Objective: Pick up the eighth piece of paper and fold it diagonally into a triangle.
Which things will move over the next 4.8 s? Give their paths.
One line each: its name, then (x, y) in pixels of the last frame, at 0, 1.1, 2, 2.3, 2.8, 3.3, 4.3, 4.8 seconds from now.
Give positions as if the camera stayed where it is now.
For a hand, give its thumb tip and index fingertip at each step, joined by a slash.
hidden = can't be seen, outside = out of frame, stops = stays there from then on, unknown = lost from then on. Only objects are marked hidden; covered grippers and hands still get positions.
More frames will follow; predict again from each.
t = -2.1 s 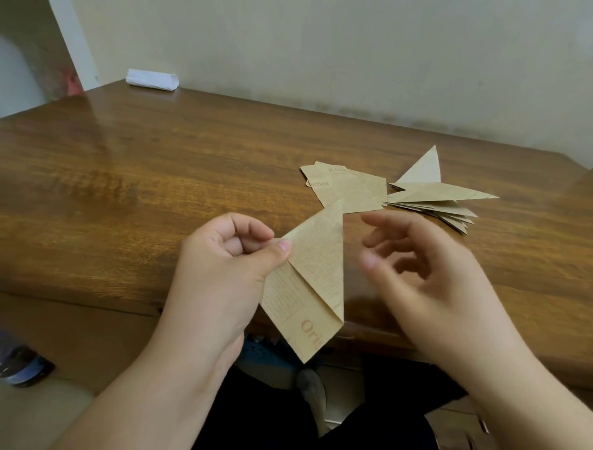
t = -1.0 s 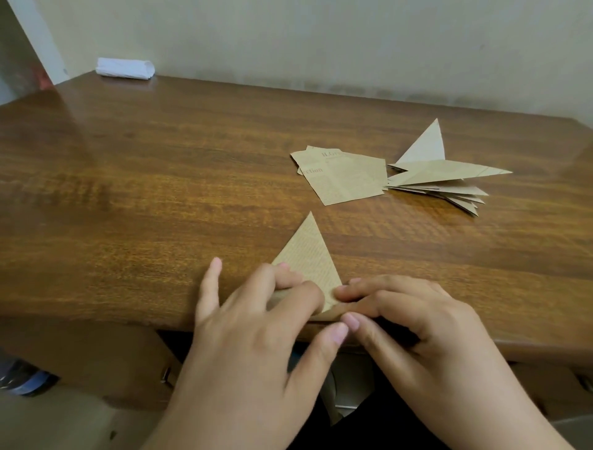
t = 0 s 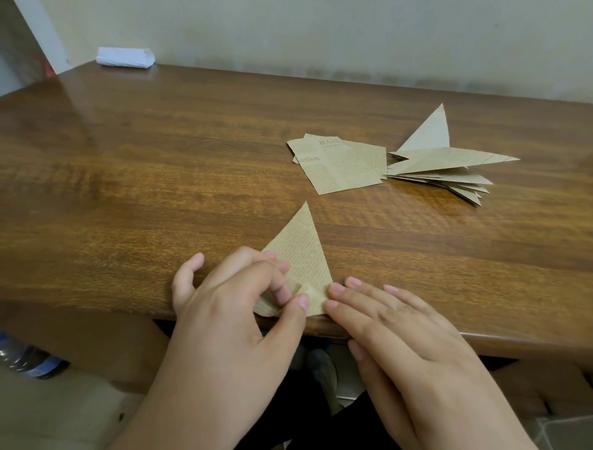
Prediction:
folded brown printed paper: (302, 264) (306, 271) (304, 274) (305, 274) (305, 275) (306, 253) (301, 248) (297, 248)
left hand: (311, 302)/(292, 318) (300, 301)/(287, 289) (297, 305)/(277, 313) (298, 305)/(281, 306) (289, 300)/(299, 292) (300, 271)/(298, 279) (289, 285)/(300, 271) (279, 283)/(295, 293)
right hand: (359, 331)/(324, 303) (347, 353)/(304, 323) (356, 350)/(312, 319) (355, 349)/(314, 317) (354, 350)/(313, 321) (335, 315)/(304, 279) (316, 324)/(292, 284) (311, 316)/(296, 300)

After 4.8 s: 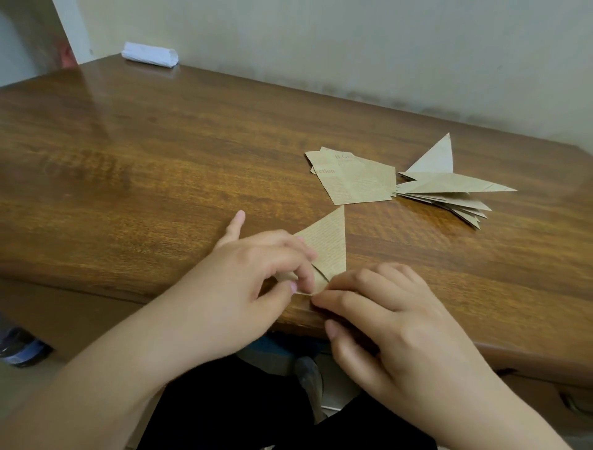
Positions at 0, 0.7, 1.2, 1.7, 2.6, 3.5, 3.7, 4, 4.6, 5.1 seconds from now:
folded brown printed paper: (322, 251) (316, 263) (307, 279) (308, 273) (300, 270) (303, 274) (299, 285) (316, 268) (332, 267) (326, 267)
left hand: (304, 281)/(318, 291) (290, 303)/(298, 302) (308, 343)/(311, 312) (297, 286)/(281, 286) (286, 284)/(288, 270) (293, 306)/(303, 298) (281, 305)/(292, 310) (327, 210)/(315, 227) (328, 243)/(343, 224) (321, 261)/(332, 228)
right hand: (331, 313)/(315, 298) (366, 311)/(346, 304) (338, 339)/(332, 312) (346, 286)/(346, 297) (328, 279)/(352, 291) (336, 320)/(324, 289) (330, 318)/(327, 309) (342, 231)/(349, 256) (354, 247)/(320, 237) (390, 280)/(365, 276)

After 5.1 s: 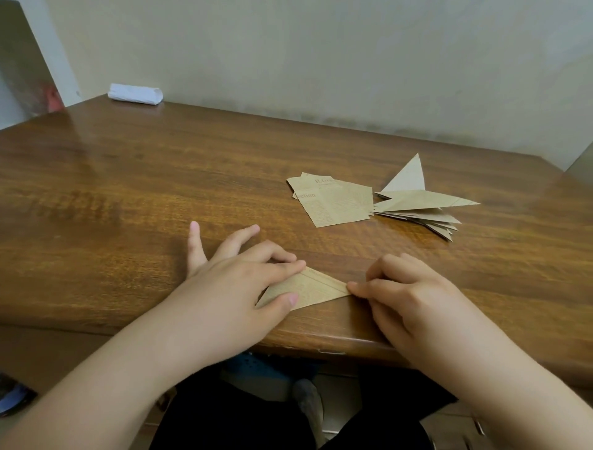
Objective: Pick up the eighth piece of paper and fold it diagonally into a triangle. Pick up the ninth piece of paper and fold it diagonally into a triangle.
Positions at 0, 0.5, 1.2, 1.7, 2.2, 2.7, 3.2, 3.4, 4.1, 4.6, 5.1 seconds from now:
folded brown printed paper: (310, 289) (311, 288) (299, 286) (300, 289) (296, 274) (390, 191) (404, 202) (404, 202) (421, 193) stops
brown printed paper sheet: (334, 201) (334, 201) (334, 201) (334, 201) (334, 201) (334, 201) (334, 201) (334, 201) (342, 210) (347, 205) (356, 187)
left hand: (304, 284)/(314, 250) (295, 296)/(315, 253) (295, 300)/(315, 258) (272, 305)/(307, 267) (277, 292)/(301, 240) (322, 238)/(342, 189) (350, 225)/(341, 202) (343, 224)/(333, 198) (340, 220)/(351, 199) (329, 185)/(342, 185) (334, 250)/(361, 185)
right hand: (370, 297)/(348, 295) (368, 296)/(342, 290) (333, 330)/(297, 303) (361, 315)/(330, 302) (305, 284)/(327, 268) (424, 188)/(417, 174) (415, 209)/(415, 211) (413, 206)/(413, 209) (361, 235)/(347, 211) (377, 224)/(366, 205) (398, 208)/(387, 179)

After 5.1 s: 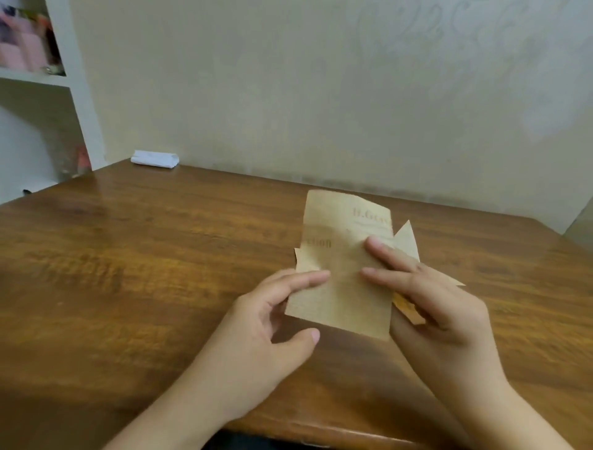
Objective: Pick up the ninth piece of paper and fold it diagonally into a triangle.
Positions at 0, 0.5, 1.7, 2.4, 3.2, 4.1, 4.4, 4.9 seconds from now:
brown printed paper sheet: (343, 264) (319, 330) (306, 402) (339, 375) (327, 360) (349, 301) (350, 256) (349, 259)
left hand: (319, 331)/(342, 272) outside/(309, 342) (274, 430)/(292, 425) (286, 448)/(304, 406) (302, 418)/(298, 389) (310, 281)/(291, 250) (327, 241)/(325, 238) (327, 241)/(325, 244)
right hand: (379, 293)/(367, 265) (377, 389)/(373, 356) outside/(324, 434) (339, 447)/(328, 439) (321, 341)/(343, 347) (328, 289)/(334, 286) (340, 241)/(337, 243) (346, 244)/(339, 251)

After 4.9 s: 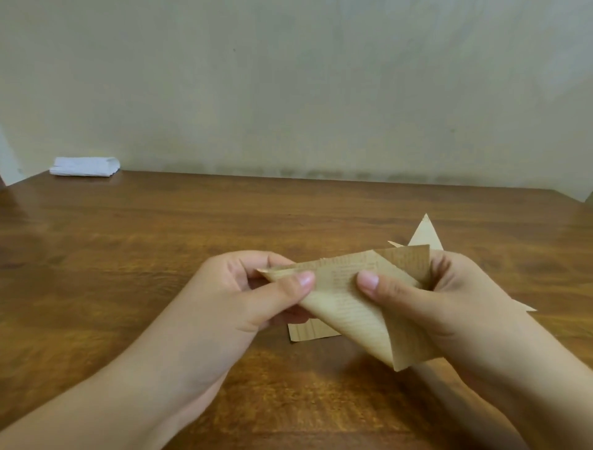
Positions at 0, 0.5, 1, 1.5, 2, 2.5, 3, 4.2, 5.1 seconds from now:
brown printed paper sheet: (366, 302) (370, 299) (374, 293) (378, 289) (371, 290) (367, 297) (368, 296) (380, 296) (377, 295)
left hand: (331, 288)/(327, 292) (313, 290)/(322, 281) (309, 281)/(317, 250) (311, 282)/(317, 248) (303, 271)/(310, 266) (303, 276)/(307, 273) (289, 246)/(314, 259) (301, 270)/(315, 272) (293, 260)/(305, 267)
right hand: (365, 289)/(348, 291) (370, 269)/(363, 294) (377, 266)/(376, 292) (381, 269)/(368, 285) (378, 272)/(357, 278) (375, 297)/(352, 271) (369, 287)/(352, 272) (381, 270)/(376, 289) (381, 269)/(367, 282)

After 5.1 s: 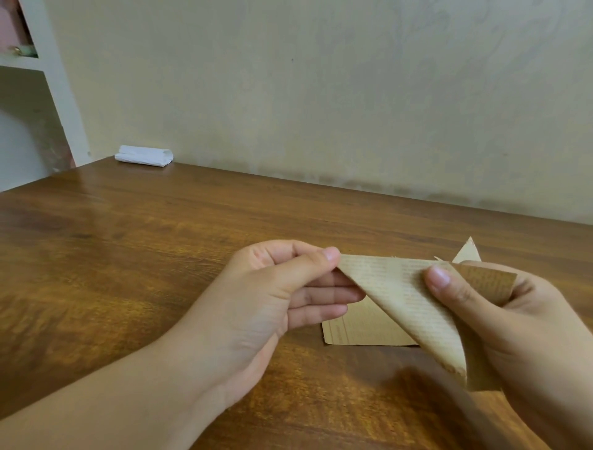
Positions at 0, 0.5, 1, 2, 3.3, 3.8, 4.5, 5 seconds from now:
brown printed paper sheet: (428, 309) (419, 316) (425, 315) (407, 381) (402, 399) (398, 402) (396, 401) (400, 405)
left hand: (347, 263)/(355, 272) (364, 295)/(368, 271) (368, 297)/(378, 271) (399, 366)/(385, 323) outside/(432, 397) outside/(424, 404) outside/(425, 405) outside/(424, 413)
right hand: (440, 282)/(413, 296) (416, 282)/(405, 307) (434, 283)/(411, 308) (389, 333)/(437, 380) (380, 373)/(394, 373) (382, 350)/(406, 312) (394, 369)/(414, 390) (392, 372)/(403, 362)

